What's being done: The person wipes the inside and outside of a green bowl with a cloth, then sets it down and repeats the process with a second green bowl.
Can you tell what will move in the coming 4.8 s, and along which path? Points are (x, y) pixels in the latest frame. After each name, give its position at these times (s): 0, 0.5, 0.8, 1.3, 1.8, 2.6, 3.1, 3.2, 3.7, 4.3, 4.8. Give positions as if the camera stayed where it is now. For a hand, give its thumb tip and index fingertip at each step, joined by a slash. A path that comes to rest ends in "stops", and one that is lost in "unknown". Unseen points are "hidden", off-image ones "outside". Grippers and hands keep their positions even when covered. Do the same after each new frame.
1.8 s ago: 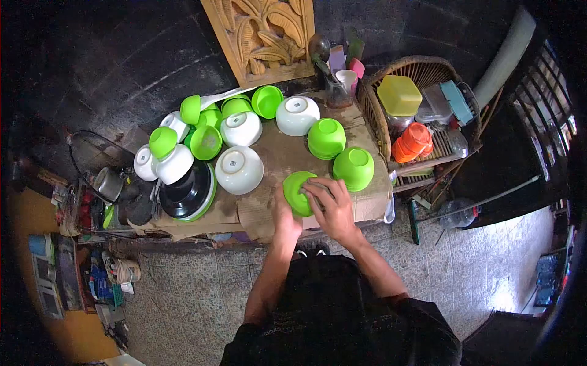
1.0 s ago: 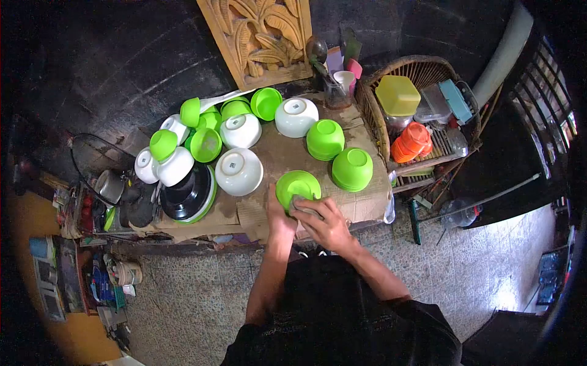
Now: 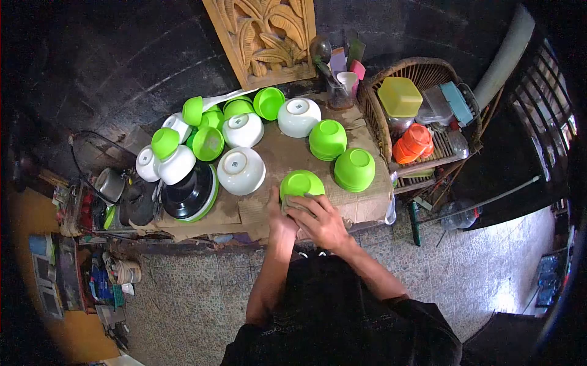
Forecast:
green plastic bowl: (302, 190) (295, 198) (292, 192) (292, 191) (307, 205) (300, 198) (301, 201) (303, 201) (303, 203) stops
small gray-brown cloth: (294, 205) (322, 190) (319, 204) (296, 219) (307, 190) (311, 213) (308, 192) (309, 201) (302, 211) (307, 214) (315, 216)
left hand: (272, 186)/(293, 180) (278, 189)/(292, 179) (270, 183)/(288, 177) (272, 187)/(282, 177) (287, 190)/(303, 183) (294, 194)/(293, 180) (280, 188)/(298, 183) (283, 189)/(300, 184) (283, 190)/(299, 187) (284, 187)/(300, 185) (290, 185)/(306, 185)
right hand: (299, 219)/(291, 208) (310, 190)/(315, 180) (297, 208)/(305, 200) (297, 224)/(293, 213) (317, 202)/(308, 194) (300, 195)/(293, 197) (310, 204)/(304, 201) (317, 209)/(315, 206) (301, 212)/(293, 208) (311, 216)/(308, 209) (311, 230)/(305, 213)

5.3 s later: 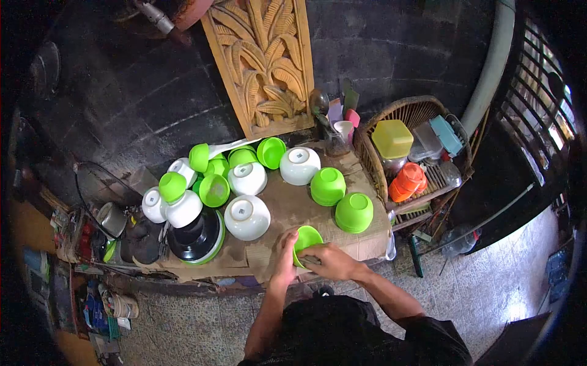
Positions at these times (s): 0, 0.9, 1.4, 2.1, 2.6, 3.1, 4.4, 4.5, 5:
green plastic bowl: (307, 245) (302, 236) (304, 234) (312, 239) (311, 258) (312, 249) (360, 207) (359, 207) (355, 209)
small gray-brown cloth: (310, 260) (327, 232) (306, 246) (306, 250) (328, 236) (336, 262) stops
left hand: (292, 234)/(299, 229) (278, 231)/(293, 224) (279, 231)/(293, 225) (289, 236)/(299, 234) (304, 237)/(304, 250) (291, 233)/(305, 229) (374, 211)/(359, 187) (374, 215)/(360, 191) (284, 157)/(293, 158)
right hand: (306, 265)/(301, 256) (322, 231)/(324, 220) (312, 262)/(298, 250) (309, 256)/(299, 244) (320, 235)/(320, 226) (325, 248)/(323, 246) (335, 266)/(335, 258) (335, 266)/(336, 258) (333, 263)/(332, 255)

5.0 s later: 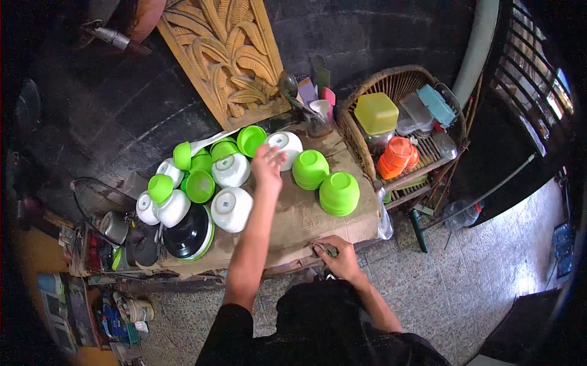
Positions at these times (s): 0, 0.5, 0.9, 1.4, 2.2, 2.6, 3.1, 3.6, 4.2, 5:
green plastic bowl: (252, 141) (251, 139) (275, 188) (292, 226) (293, 227) (293, 224) (290, 232) (285, 224) stops
small gray-brown cloth: (324, 250) (328, 247) (330, 241) (294, 223) (299, 225) (285, 237) (303, 211) (294, 234) (282, 226) (297, 242)
left hand: (260, 146)/(270, 145) (240, 150)/(243, 139) (255, 200)/(262, 189) (267, 218)/(281, 213) (270, 217)/(283, 213) (270, 220)/(281, 216) (267, 217)/(281, 214) (261, 218)/(276, 209) (257, 220)/(274, 215) (262, 219)/(272, 211)
right hand: (318, 250)/(317, 241) (323, 248)/(322, 239) (324, 240)/(324, 233) (297, 227)/(291, 213) (304, 227)/(295, 218) (290, 242)/(280, 231) (295, 213)/(294, 207) (299, 243)/(292, 228) (285, 236)/(273, 224) (301, 250)/(293, 234)

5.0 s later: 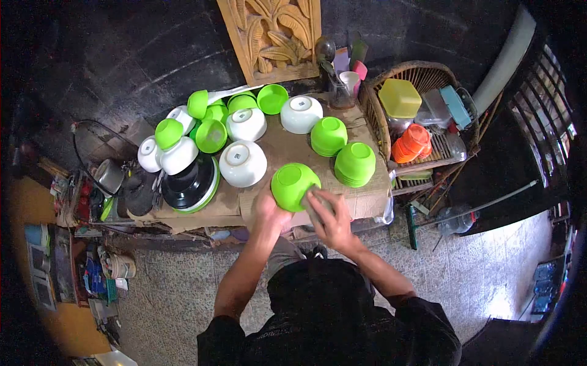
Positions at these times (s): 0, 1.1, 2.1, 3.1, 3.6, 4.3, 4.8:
green plastic bowl: (295, 187) (297, 205) (304, 192) (305, 192) (301, 194) (310, 195) (298, 195)
small gray-brown cloth: (313, 201) (327, 200) (312, 198) (307, 209) (303, 195) (326, 211) (334, 198)
left hand: (275, 174)/(289, 168) (271, 179)/(295, 181) (289, 178)/(295, 172) (289, 182)/(297, 177) (285, 183)/(296, 179) (296, 180)/(302, 177) (284, 187)/(295, 182)
right hand: (315, 211)/(311, 191) (321, 182)/(315, 182) (318, 205)/(311, 198) (296, 200)/(297, 201) (307, 201)/(304, 193) (318, 220)/(318, 204) (321, 196)/(327, 188)

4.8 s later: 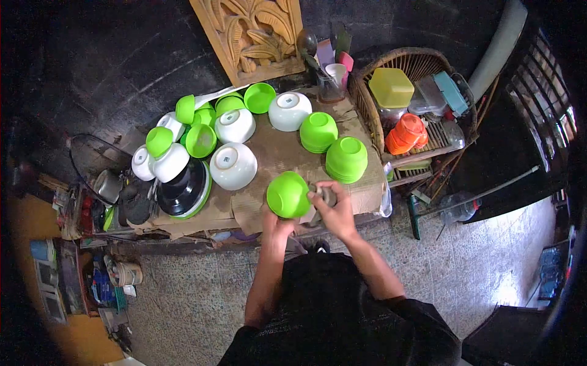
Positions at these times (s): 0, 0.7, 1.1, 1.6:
green plastic bowl: (289, 195) (294, 188) (304, 202) (314, 200)
small gray-brown cloth: (324, 197) (296, 193) (329, 181) (335, 218)
left hand: (274, 188)/(285, 182) (270, 188)/(281, 183) (291, 182)/(287, 196) (291, 177)/(298, 170)
right hand: (310, 196)/(316, 187) (295, 210)/(288, 196) (318, 180)/(320, 172) (323, 190)/(314, 190)

